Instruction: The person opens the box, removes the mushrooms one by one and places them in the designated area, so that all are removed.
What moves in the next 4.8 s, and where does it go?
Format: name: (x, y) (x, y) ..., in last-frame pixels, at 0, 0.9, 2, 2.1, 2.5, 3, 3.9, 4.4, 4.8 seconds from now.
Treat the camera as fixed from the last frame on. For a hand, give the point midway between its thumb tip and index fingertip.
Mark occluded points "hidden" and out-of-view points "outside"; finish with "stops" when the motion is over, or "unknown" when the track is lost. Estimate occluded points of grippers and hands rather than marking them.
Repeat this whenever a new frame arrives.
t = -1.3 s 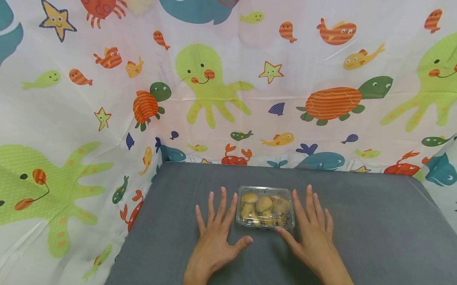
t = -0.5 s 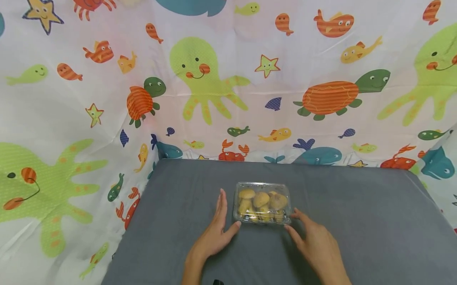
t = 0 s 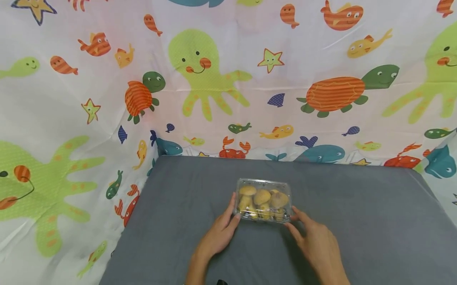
clear plastic clamshell box: (263, 201) (263, 201) (265, 202) (266, 202) (265, 198) (265, 195) (266, 193) stops
right hand: (289, 214) (287, 214) (297, 188) (297, 185) (296, 173) (295, 167) (293, 171) (291, 173) (291, 174)

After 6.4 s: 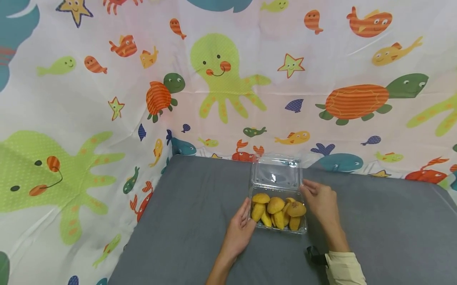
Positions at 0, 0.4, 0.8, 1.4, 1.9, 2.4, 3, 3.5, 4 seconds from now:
yellow mushroom with brownish cap: (296, 214) (296, 214) (296, 214) (296, 214) (296, 214) (294, 213) (297, 210) (302, 206) (316, 199)
right hand: (303, 183) (303, 184) (307, 184) (311, 195) (303, 207) (300, 208) (304, 202) (310, 200) (324, 192)

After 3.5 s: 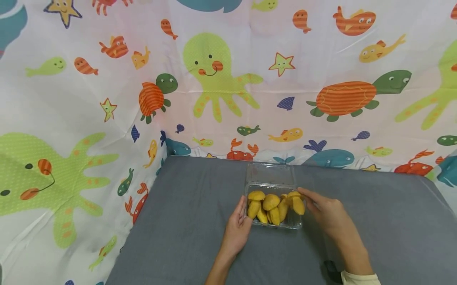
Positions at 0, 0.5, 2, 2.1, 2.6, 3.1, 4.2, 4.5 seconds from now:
yellow mushroom with brownish cap: (296, 202) (309, 195) (312, 198) (312, 197) stops
right hand: (303, 195) (316, 187) (314, 187) (314, 187) (316, 188) (320, 188) (307, 185) (298, 192)

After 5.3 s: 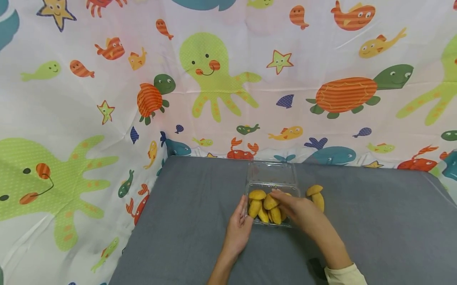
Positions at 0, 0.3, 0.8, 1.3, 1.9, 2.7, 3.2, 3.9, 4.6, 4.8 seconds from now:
yellow mushroom with domed cap: (273, 207) (273, 208) (284, 204) (298, 197) (323, 194) (339, 196) (338, 195) (338, 200) (341, 202) (342, 202)
right hand: (276, 199) (276, 198) (285, 192) (301, 186) (329, 183) (345, 184) (344, 184) (343, 190) (348, 193) (349, 191)

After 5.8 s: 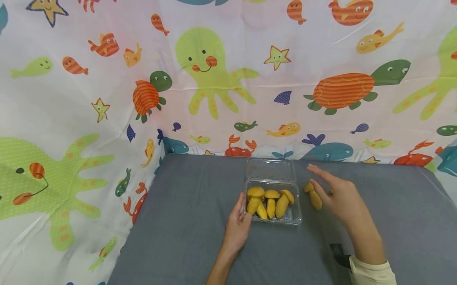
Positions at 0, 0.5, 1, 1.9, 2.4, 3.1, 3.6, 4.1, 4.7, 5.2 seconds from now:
yellow mushroom with wide cap: (254, 199) (254, 199) (254, 199) (254, 199) (261, 197) (279, 194) (299, 190) (318, 190) (344, 192) (359, 195)
right hand: (310, 175) (287, 186) (266, 191) (259, 192) (266, 188) (284, 183) (304, 179) (325, 178) (349, 180) (364, 183)

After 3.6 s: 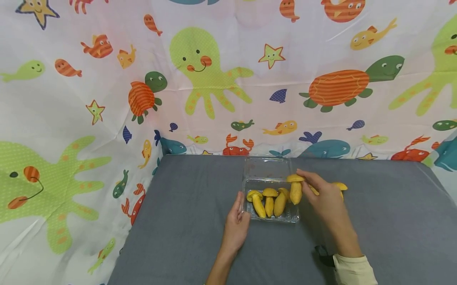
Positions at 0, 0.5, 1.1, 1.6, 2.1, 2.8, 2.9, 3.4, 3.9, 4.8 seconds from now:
yellow mushroom with wide cap: (296, 188) (315, 187) (341, 190) (356, 192) (363, 194) (361, 194) (360, 195) (360, 197) (360, 199) (363, 201)
right hand: (301, 177) (321, 176) (345, 177) (361, 180) (369, 182) (366, 185) (366, 185) (365, 186) (366, 188) (351, 180)

